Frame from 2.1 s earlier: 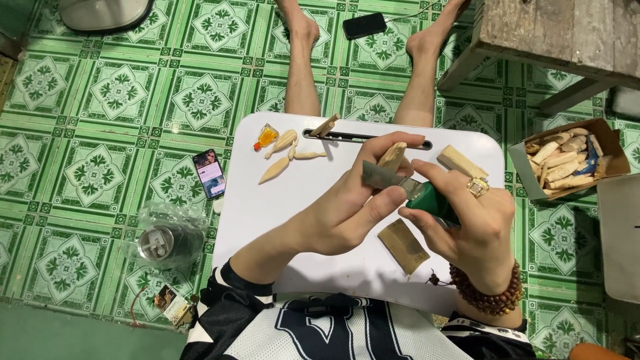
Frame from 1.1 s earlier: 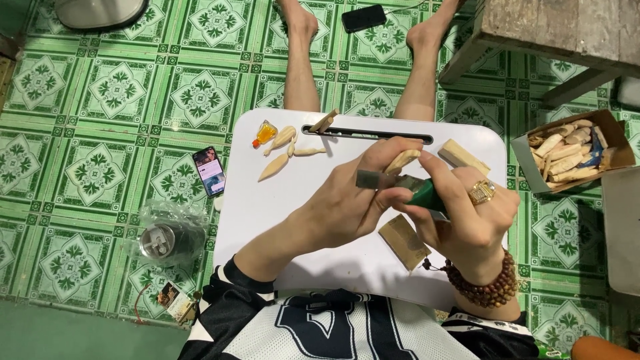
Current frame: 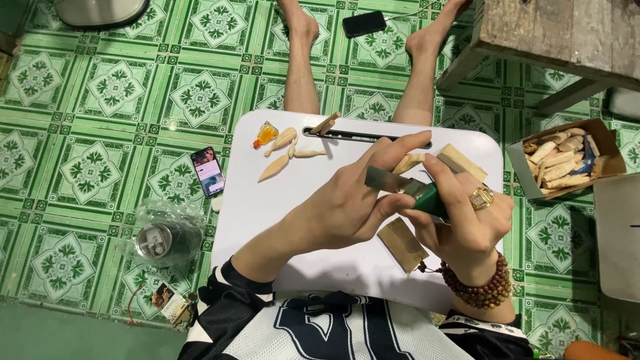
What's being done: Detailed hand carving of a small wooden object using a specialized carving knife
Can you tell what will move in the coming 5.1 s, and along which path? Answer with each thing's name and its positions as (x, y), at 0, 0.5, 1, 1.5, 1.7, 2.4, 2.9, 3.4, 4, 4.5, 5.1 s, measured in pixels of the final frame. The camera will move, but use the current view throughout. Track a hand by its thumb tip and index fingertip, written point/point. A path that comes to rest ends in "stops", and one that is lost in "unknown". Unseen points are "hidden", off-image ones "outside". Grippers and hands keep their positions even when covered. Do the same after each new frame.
left hand: (405, 200)/(418, 157) (405, 195)/(419, 155) (404, 195)/(417, 157) (405, 189)/(413, 144) (403, 197)/(416, 138) (407, 197)/(418, 132) (403, 190)/(418, 153) (407, 188)/(414, 147) (406, 197)/(416, 128) (404, 188)/(414, 147) (402, 190)/(414, 143)

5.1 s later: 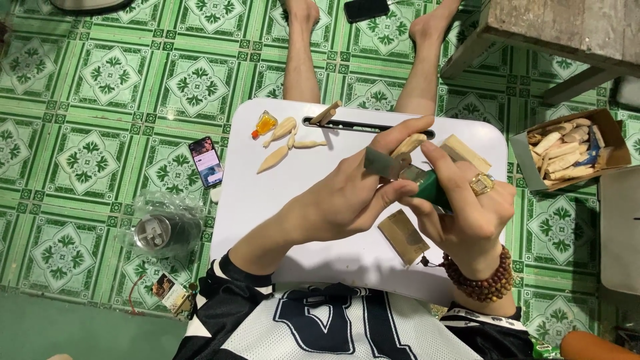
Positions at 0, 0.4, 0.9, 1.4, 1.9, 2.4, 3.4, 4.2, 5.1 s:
green-handled carving knife: (421, 179) (426, 177) (487, 166) (467, 171) (473, 172) (487, 167) (418, 184) (386, 190) (395, 180)
small leaf-shaped wooden carving: (405, 148) (410, 148) (402, 157) (397, 156) (393, 154) (386, 157) (353, 164) (345, 165) (351, 170)
left hand: (408, 185)/(422, 135) (412, 181)/(418, 141) (404, 176)/(410, 149) (402, 164)/(415, 146) (385, 148)/(429, 139) (380, 151)/(423, 119) (332, 138)/(371, 145) (336, 148)/(359, 150) (349, 166)/(365, 157)
right hand: (412, 201)/(431, 144) (419, 198)/(444, 140) (472, 197)/(485, 138) (431, 175)/(451, 154) (435, 176)/(455, 149) (450, 169)/(467, 141) (402, 189)/(402, 174) (382, 194)/(373, 182) (390, 187)/(390, 176)

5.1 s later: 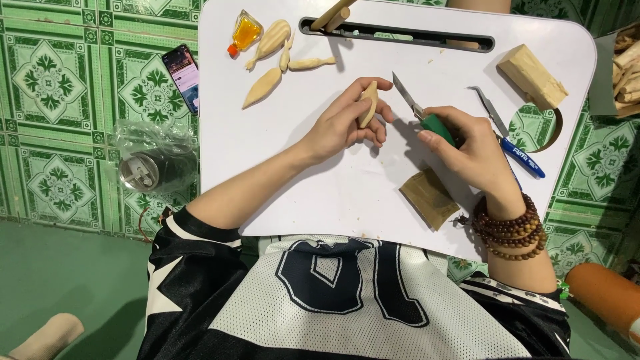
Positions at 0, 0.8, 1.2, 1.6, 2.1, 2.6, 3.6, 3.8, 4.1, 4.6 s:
green-handled carving knife: (428, 121) (425, 126) (407, 142) (405, 143) (403, 145) (426, 126) (405, 143) (404, 142) (405, 144) (410, 143)
small leaf-shaped wooden carving: (369, 105) (377, 122) (369, 133) (375, 135) (373, 134) (372, 129) (375, 122) (375, 123) (377, 124) (371, 128)
left hand: (367, 101)/(389, 86) (375, 115)/(395, 113) (379, 144)/(393, 121) (393, 141)/(394, 128) (390, 139)/(389, 130) (382, 129)/(393, 118) (382, 136)/(397, 107) (382, 134)/(393, 113) (384, 134)/(391, 119) (385, 146)/(391, 114)
right hand: (421, 132)/(422, 114) (414, 139)/(418, 113) (404, 155)/(404, 129) (402, 157)/(403, 131) (397, 159)/(405, 130) (412, 138)/(425, 111) (398, 155)/(405, 126) (397, 157)/(405, 128) stops

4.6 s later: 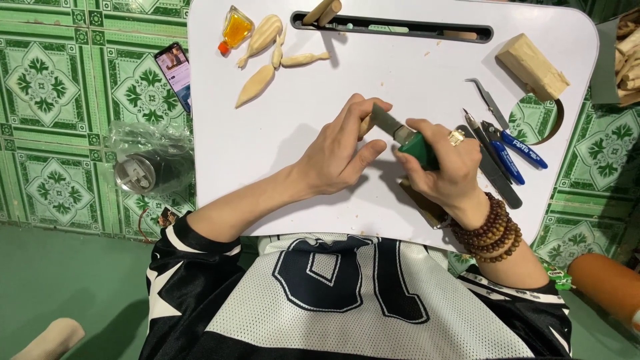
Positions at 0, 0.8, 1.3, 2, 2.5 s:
green-handled carving knife: (407, 138) (399, 141) (408, 139) (401, 142) (429, 120)
left hand: (381, 143)/(386, 110) (384, 135)/(383, 125) (385, 145)/(386, 121) (388, 141)/(379, 133) (356, 103)/(382, 116)
right hand: (395, 155)/(405, 125) (393, 156)/(402, 128) (396, 154)/(405, 125) (393, 156)/(403, 127) (416, 129)/(429, 107)

